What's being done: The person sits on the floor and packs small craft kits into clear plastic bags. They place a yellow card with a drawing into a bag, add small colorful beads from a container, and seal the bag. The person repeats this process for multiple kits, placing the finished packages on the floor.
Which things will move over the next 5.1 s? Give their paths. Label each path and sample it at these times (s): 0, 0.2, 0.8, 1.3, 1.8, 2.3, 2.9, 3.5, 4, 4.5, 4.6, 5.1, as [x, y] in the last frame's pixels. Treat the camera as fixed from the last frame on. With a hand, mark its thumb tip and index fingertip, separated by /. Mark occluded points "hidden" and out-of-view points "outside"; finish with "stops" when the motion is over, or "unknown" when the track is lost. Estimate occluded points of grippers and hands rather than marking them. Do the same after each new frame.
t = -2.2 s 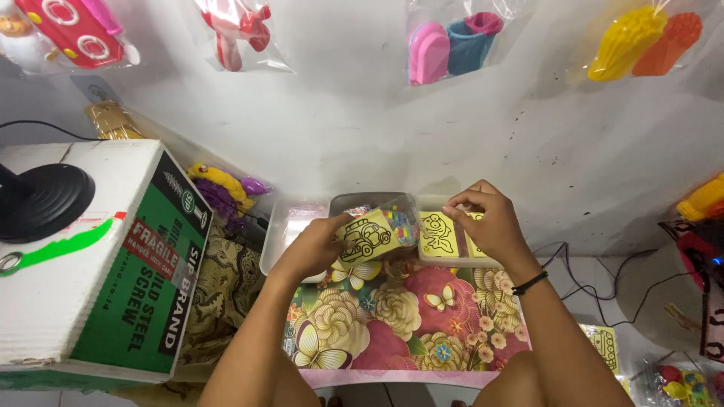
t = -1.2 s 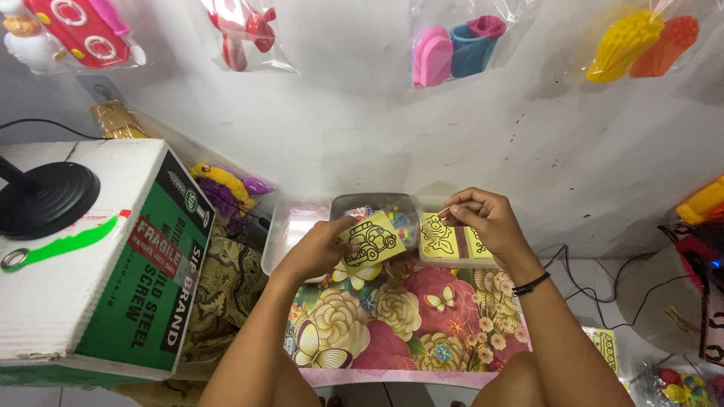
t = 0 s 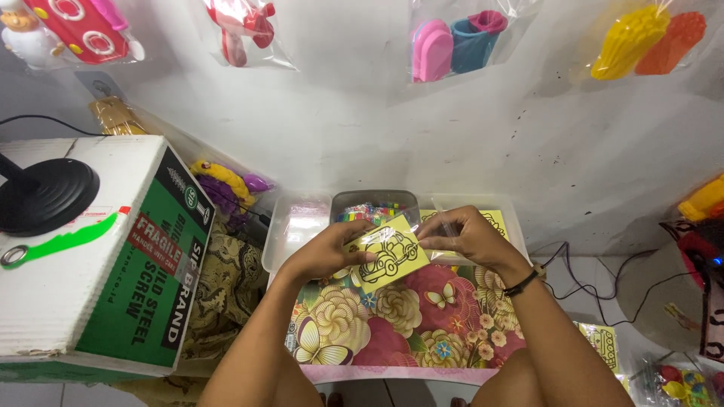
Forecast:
yellow car drawing card in clear plastic bag: [387, 253] [388, 254] [392, 242] stops
left hand: [370, 259]/[379, 237] [369, 258]/[378, 236] [368, 242]/[365, 239] [388, 259]/[389, 268] [384, 260]/[386, 265] [382, 260]/[384, 266] [385, 264]/[387, 265] stops
right hand: [425, 245]/[422, 238] [424, 246]/[422, 240] [424, 241]/[422, 234] [420, 245]/[422, 241] [419, 248]/[419, 246] [417, 252]/[415, 245] [416, 256]/[413, 249] [417, 258]/[415, 253] stops

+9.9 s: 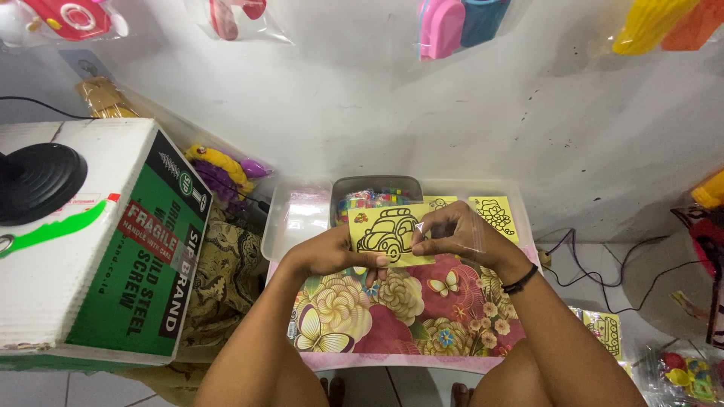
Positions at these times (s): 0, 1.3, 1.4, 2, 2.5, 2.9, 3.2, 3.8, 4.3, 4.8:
yellow car drawing card in clear plastic bag: [389, 235] [361, 195] [361, 196] [362, 197] [369, 201] [367, 202] [369, 204] [382, 222] [393, 231] [394, 230]
small packet of colorful beads: hidden hidden hidden hidden hidden [424, 188] [453, 182] [403, 213] [400, 230] [401, 223]
left hand: [385, 263]/[384, 272] [367, 218]/[369, 228] [368, 219]/[369, 229] [367, 220]/[368, 232] [368, 226]/[369, 238] [367, 229]/[370, 233] [369, 229]/[371, 233] [380, 248]/[382, 253] [383, 258]/[384, 263] [388, 256]/[384, 263]
right hand: [414, 252]/[415, 247] [435, 214]/[424, 200] [432, 218]/[416, 206] [411, 233]/[403, 231] [411, 225]/[418, 223] [440, 187]/[440, 181] [470, 176]/[467, 175] [420, 206]/[429, 200] [413, 223]/[413, 221] [416, 217]/[419, 222]

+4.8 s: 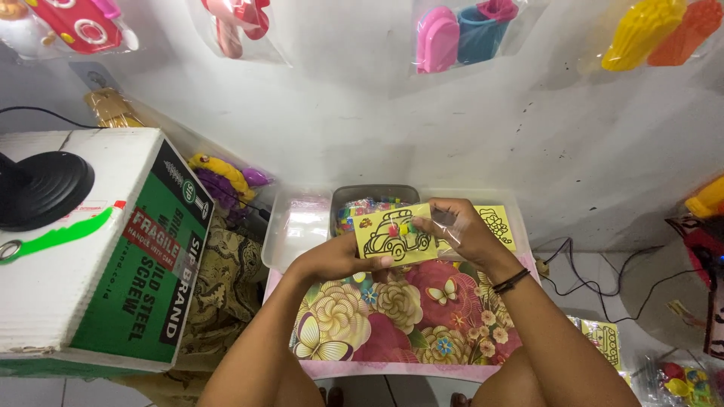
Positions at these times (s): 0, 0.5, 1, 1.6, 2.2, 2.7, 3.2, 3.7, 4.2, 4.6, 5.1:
yellow car drawing card in clear plastic bag: [395, 236] [394, 237] [392, 240] [394, 242] [396, 245] [396, 242] [376, 222] [358, 202] [381, 201] [400, 228] [392, 227]
small packet of colorful beads: [402, 230] [400, 233] [395, 232] [395, 233] [395, 235] [390, 232] [361, 215] [342, 200] [364, 205] [402, 239] [397, 237]
left hand: [388, 263]/[384, 268] [392, 241]/[390, 231] [391, 247]/[390, 235] [392, 243]/[390, 235] [393, 248]/[392, 244] [394, 244]/[394, 241] [376, 225]/[375, 224] [358, 204]/[355, 206] [384, 204]/[379, 210] [381, 220]/[379, 207] [392, 239]/[387, 219]
right hand: [417, 223]/[420, 228] [420, 226]/[421, 229] [419, 238]/[424, 238] [414, 239]/[418, 236] [411, 242]/[415, 234] [411, 238]/[415, 235] [436, 209]/[430, 202] [432, 219]/[430, 225] [393, 224]/[392, 226] [426, 235]/[427, 237] [417, 240]/[417, 225]

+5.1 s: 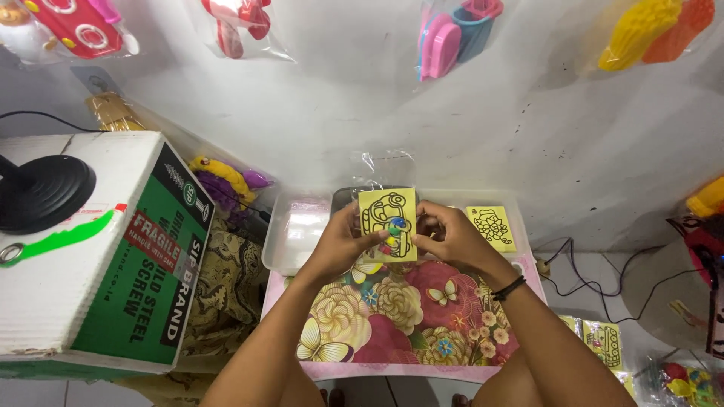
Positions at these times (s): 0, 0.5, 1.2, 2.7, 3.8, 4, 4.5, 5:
yellow car drawing card in clear plastic bag: [388, 225] [392, 231] [396, 241] [401, 234] [396, 232] [395, 233] [397, 241] [399, 246]
small packet of colorful beads: [393, 235] [398, 242] [399, 251] [405, 245] [400, 241] [398, 243] [402, 252] [403, 257]
left hand: [388, 237]/[383, 217] [387, 243]/[385, 223] [383, 238]/[386, 220] [369, 208]/[355, 179] [371, 218]/[372, 212] [371, 221]/[369, 216] stops
right hand: [413, 238]/[413, 222] [417, 221]/[410, 211] [420, 220]/[415, 210] [428, 228]/[420, 187] [421, 226]/[412, 212] [423, 221]/[415, 219] [418, 217]/[423, 235] [416, 234]/[422, 232]

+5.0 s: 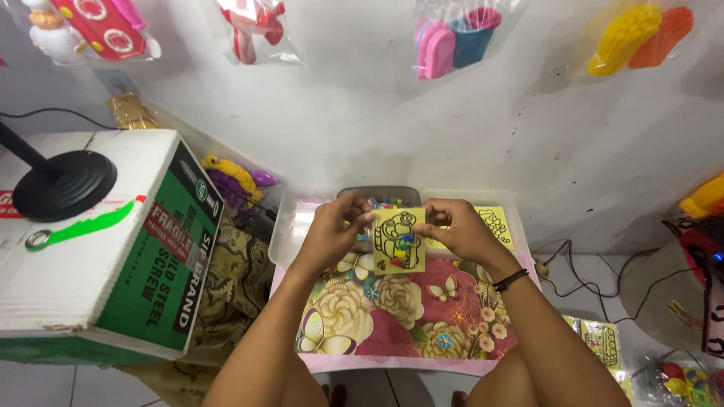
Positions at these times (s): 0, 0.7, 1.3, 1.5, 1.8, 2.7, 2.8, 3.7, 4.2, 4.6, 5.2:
yellow car drawing card in clear plastic bag: [399, 240] [407, 244] [542, 317] outside outside outside outside outside outside outside outside
small packet of colorful beads: [403, 250] [410, 253] [535, 324] outside outside hidden hidden hidden hidden hidden hidden
left hand: [372, 217]/[370, 214] [375, 217]/[373, 216] [373, 250]/[380, 233] [367, 257]/[377, 242] unknown
right hand: [415, 229]/[421, 227] [428, 228]/[431, 231] [563, 311]/[562, 319] outside outside outside outside outside outside outside outside

